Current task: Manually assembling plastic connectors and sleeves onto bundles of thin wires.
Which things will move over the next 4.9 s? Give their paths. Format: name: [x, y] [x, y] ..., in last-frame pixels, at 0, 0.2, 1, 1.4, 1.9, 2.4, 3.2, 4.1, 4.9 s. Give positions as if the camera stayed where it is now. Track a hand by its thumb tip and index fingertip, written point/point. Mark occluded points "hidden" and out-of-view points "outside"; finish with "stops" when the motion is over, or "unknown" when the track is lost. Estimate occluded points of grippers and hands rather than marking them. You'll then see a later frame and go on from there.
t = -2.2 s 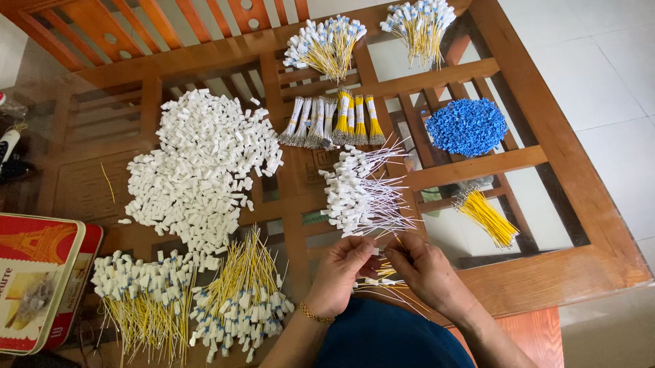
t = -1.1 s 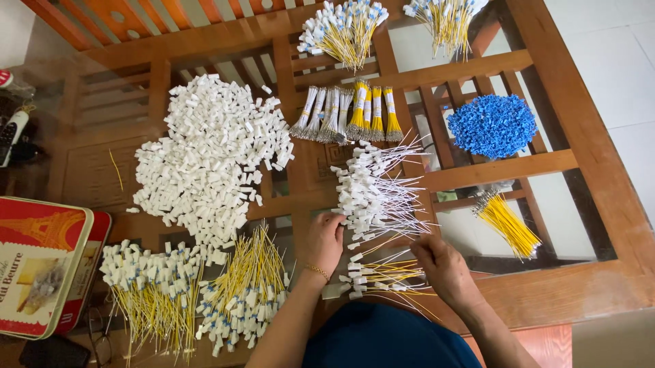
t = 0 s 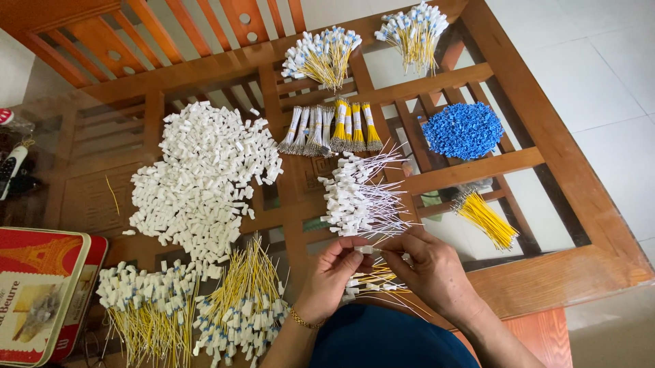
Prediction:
white connector with wire: [364, 249] [368, 253] [366, 253] [369, 256] [369, 259] [352, 267] hidden hidden hidden
white connector with wire: hidden hidden hidden hidden hidden hidden hidden [358, 237] [373, 250]
small bunch of yellow wires: hidden hidden hidden hidden hidden hidden [484, 195] [410, 227] [404, 241]
left hand: [362, 257]/[370, 247] [365, 259]/[373, 248] [360, 258]/[368, 247] [365, 262]/[374, 250] [367, 264]/[374, 255] [353, 273]/[356, 266] [350, 256]/[343, 245] [359, 244]/[361, 235] [370, 252]/[374, 244]
right hand: [389, 259]/[388, 253] [395, 261]/[394, 255] [400, 262]/[400, 258] [397, 265]/[399, 262] [387, 263]/[388, 261] [427, 219]/[431, 213] [486, 202]/[490, 203] [399, 239]/[395, 240] [393, 255]/[392, 255]

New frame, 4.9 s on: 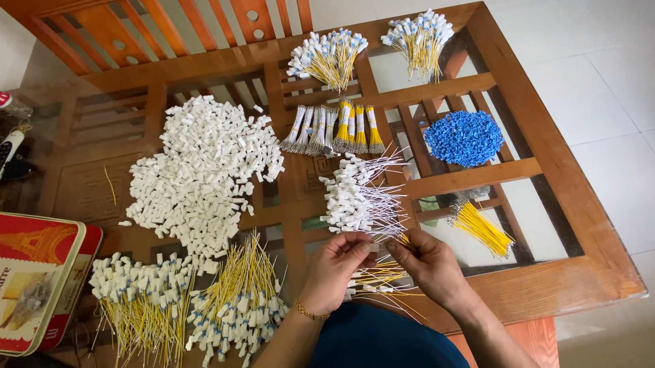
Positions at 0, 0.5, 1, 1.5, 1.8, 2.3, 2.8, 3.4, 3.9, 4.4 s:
white connector with wire: [372, 246] [369, 245] [370, 250] [368, 254] [364, 263] [344, 272] hidden hidden hidden hidden
small bunch of yellow wires: [403, 239] [400, 241] [397, 241] [388, 244] [377, 255] [417, 237] [413, 240] [396, 242] stops
left hand: [368, 248]/[373, 240] [359, 244]/[362, 238] [362, 250]/[365, 243] [360, 255]/[362, 248] [355, 264]/[357, 257] [350, 274]/[348, 268] [361, 244]/[356, 241] [373, 242]/[375, 238] [374, 252]/[376, 244] [367, 248]/[373, 246]
right hand: [391, 252]/[390, 253] [389, 254]/[396, 258] [387, 255]/[393, 258] [385, 256]/[387, 259] [376, 270]/[377, 262] [412, 243]/[405, 241] [399, 244]/[400, 242] [381, 252]/[383, 250] [387, 256]/[385, 256] [392, 256]/[395, 258]

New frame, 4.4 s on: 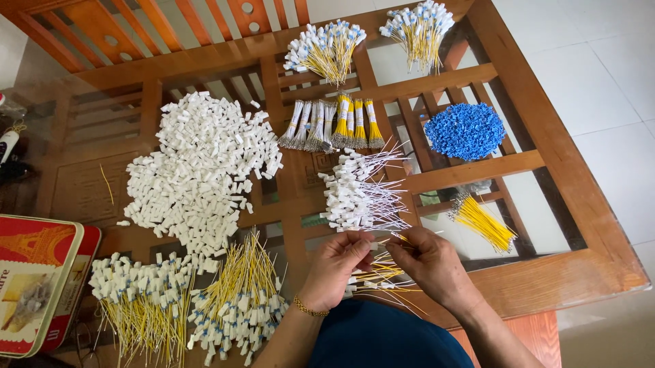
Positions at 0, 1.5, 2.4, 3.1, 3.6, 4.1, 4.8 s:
small bunch of yellow wires: [401, 238] [390, 244] [414, 219] [396, 234] [397, 233] [401, 234] [387, 236]
left hand: [368, 244]/[374, 242] [365, 252]/[370, 248] [354, 246]/[348, 236] [368, 235]/[371, 227] [360, 242]/[366, 231] [361, 244]/[366, 231] [364, 245]/[368, 237]
right hand: [394, 252]/[396, 253] [386, 255]/[391, 257] [412, 225]/[410, 223] [383, 246]/[384, 239] [388, 244]/[383, 241] [389, 247]/[388, 241] [382, 246]/[387, 250]

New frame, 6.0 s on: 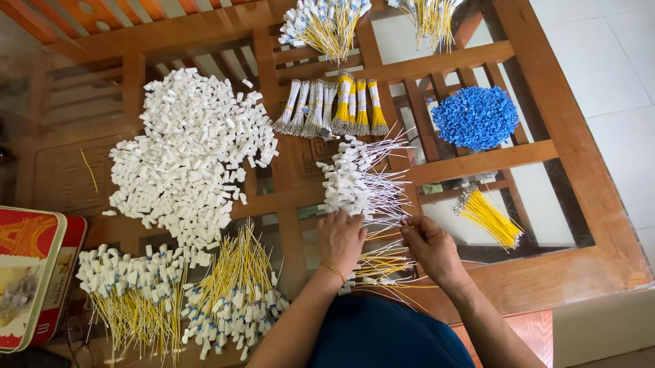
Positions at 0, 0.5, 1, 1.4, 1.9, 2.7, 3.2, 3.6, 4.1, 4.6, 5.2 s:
white connector with wire: hidden hidden [384, 244] [384, 246] [378, 246] [375, 251] [342, 258] hidden hidden hidden hidden
white connector with wire: hidden hidden hidden hidden hidden hidden hidden hidden [353, 230] [368, 245] [371, 245]
small bunch of yellow wires: [407, 225] [406, 230] [392, 244] [395, 244] [398, 244] [391, 245] hidden hidden hidden hidden hidden
left hand: [365, 228]/[362, 219] [371, 216]/[370, 214] [383, 248]/[383, 243] [382, 252]/[383, 244] [371, 251]/[367, 240] [370, 260]/[367, 250] [346, 264]/[344, 259] [352, 237]/[342, 235] [361, 237]/[358, 228] [359, 252]/[361, 240] [363, 252]/[365, 238]
right hand: [401, 232]/[401, 227] [405, 235]/[404, 229] [395, 254]/[394, 250] [400, 253]/[394, 245] [401, 255]/[402, 251] [392, 257]/[392, 258] [405, 248]/[399, 245] [403, 243]/[403, 235] [394, 242]/[394, 238] [392, 260]/[395, 258] [393, 255]/[387, 247]

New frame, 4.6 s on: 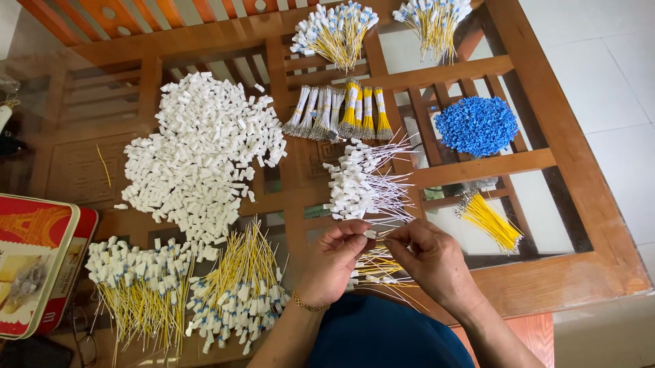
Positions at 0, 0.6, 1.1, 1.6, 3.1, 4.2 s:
white connector with wire: [369, 234] [373, 235] [371, 243] [344, 248] hidden hidden
small bunch of yellow wires: hidden hidden hidden hidden [425, 216] [416, 226]
left hand: [361, 240]/[363, 229] [364, 241]/[366, 228] [366, 249]/[366, 237] [346, 246]/[347, 241] [377, 227]/[382, 218] [369, 238]/[369, 226]
right hand: [392, 249]/[394, 248] [393, 244]/[387, 237] [382, 247]/[385, 248] [431, 214]/[432, 209] [400, 228]/[403, 225] [402, 242]/[404, 229]

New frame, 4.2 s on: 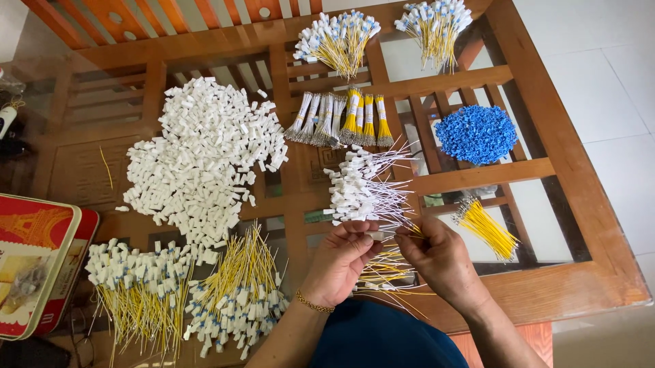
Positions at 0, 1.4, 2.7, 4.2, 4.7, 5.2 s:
white connector with wire: [376, 236] [370, 248] hidden hidden hidden hidden
small bunch of yellow wires: [412, 228] [384, 241] [411, 220] [413, 230] [404, 234] [398, 233]
left hand: [366, 240]/[366, 227] [362, 253]/[361, 243] [344, 207]/[342, 206] [376, 229]/[384, 226] [382, 235]/[386, 230] [374, 238]/[377, 233]
right hand: [399, 244]/[400, 231] [382, 254]/[382, 248] [398, 225]/[398, 224] [403, 239]/[404, 235] [397, 245]/[398, 244] [390, 247]/[391, 245]

